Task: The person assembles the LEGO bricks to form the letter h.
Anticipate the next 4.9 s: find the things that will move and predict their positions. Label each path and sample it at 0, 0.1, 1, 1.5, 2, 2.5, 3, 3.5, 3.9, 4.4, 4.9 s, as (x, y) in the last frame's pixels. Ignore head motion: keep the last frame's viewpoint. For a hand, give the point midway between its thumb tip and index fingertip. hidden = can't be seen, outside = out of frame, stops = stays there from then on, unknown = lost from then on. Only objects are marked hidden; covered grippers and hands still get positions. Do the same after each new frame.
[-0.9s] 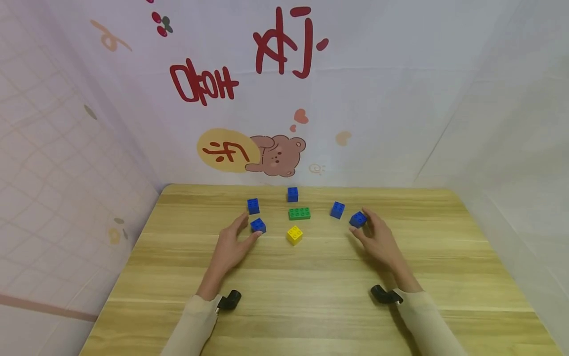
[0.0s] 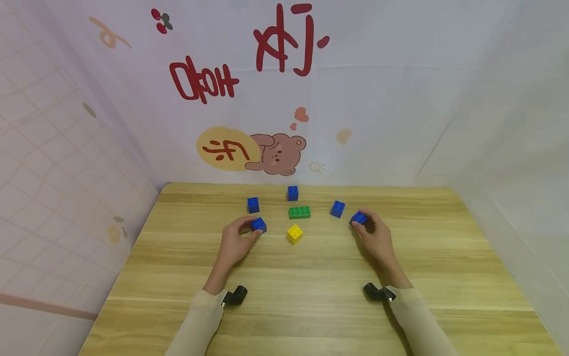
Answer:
blue square LEGO brick: (259, 225) (259, 226) (263, 230) (266, 232) (269, 234) (271, 237) (275, 239) (278, 242) (282, 244) (287, 248) (295, 251)
blue square LEGO brick: (358, 219) (358, 219) (355, 224) (350, 227) (345, 229) (339, 231) (335, 233) (331, 235) (328, 237) (323, 238) (320, 239)
left hand: (258, 226) (259, 226) (261, 231) (265, 233) (268, 236) (271, 239) (275, 241) (278, 244) (282, 247) (287, 250) (295, 253)
right hand: (358, 217) (358, 218) (353, 223) (349, 225) (344, 228) (338, 231) (334, 233) (329, 236) (326, 238) (320, 240) (317, 241)

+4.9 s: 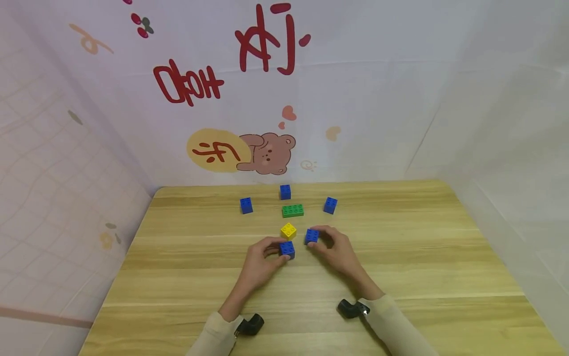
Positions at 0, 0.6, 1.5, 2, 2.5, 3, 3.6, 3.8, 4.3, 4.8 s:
blue square LEGO brick: (287, 249) (295, 241) (305, 227) (309, 227) stops
left hand: (288, 251) (295, 243) (306, 229) (309, 229) (311, 228) (311, 228) stops

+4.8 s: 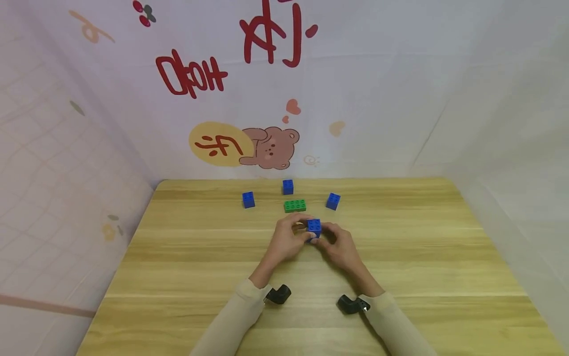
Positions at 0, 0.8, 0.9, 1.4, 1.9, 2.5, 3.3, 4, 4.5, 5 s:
blue square LEGO brick: (314, 226) (315, 226) (315, 226) (321, 223) stops
left hand: (314, 229) (313, 230) (313, 230) (315, 225) (299, 220) (273, 210) (249, 202) stops
right hand: (314, 234) (315, 235) (315, 235) (320, 231) (325, 230) (329, 222) (302, 224) (287, 227) stops

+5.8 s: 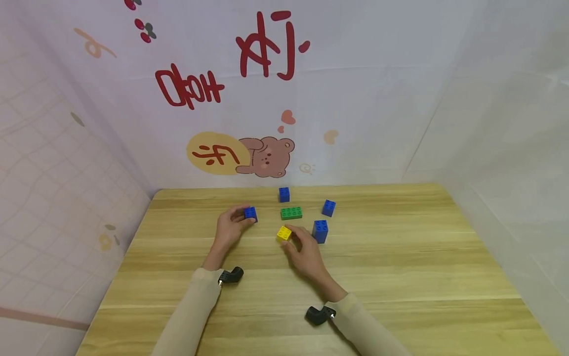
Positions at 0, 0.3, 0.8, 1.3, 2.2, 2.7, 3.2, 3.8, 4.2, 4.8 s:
blue square LEGO brick: (250, 214) (251, 216) (254, 219) (259, 221) (269, 226) (278, 228) (283, 229) stops
left hand: (250, 214) (251, 217) (255, 220) (260, 222) (270, 226) (279, 228) (284, 230) stops

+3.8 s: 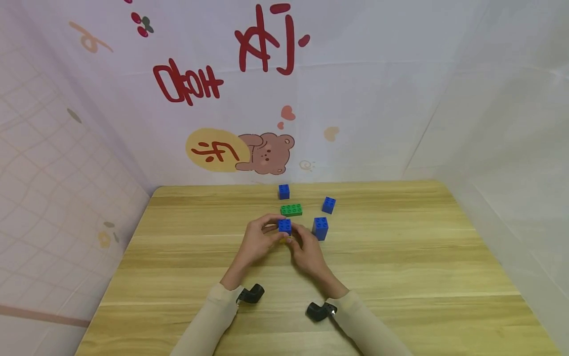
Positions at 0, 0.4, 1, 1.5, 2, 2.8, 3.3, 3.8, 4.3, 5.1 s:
left hand: (285, 228) (286, 227) (286, 229) (286, 232) (286, 232) (275, 218) (271, 211) (273, 208) (282, 209) (289, 211)
right hand: (287, 232) (287, 232) (287, 232) (287, 232) (288, 230) (294, 227) (305, 220) (315, 217) (320, 219) (322, 228)

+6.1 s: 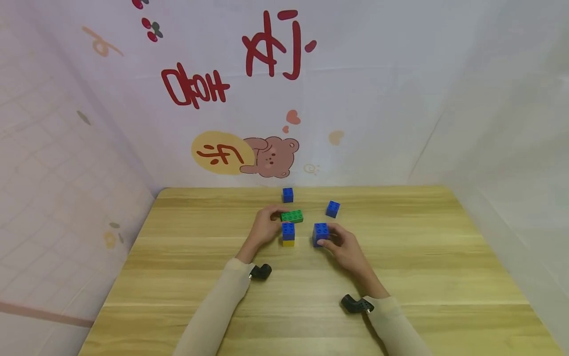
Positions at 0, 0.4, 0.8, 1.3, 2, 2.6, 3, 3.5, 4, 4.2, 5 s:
blue square LEGO brick: (321, 230) (317, 232) (315, 234) (312, 232) stops
blue square LEGO brick: (318, 240) (315, 242) (312, 244) (310, 242) (307, 241) stops
right hand: (320, 236) (316, 238) (313, 239) (311, 238) (307, 236) (306, 235) (305, 236) (305, 235) (305, 235) (304, 236) (306, 226)

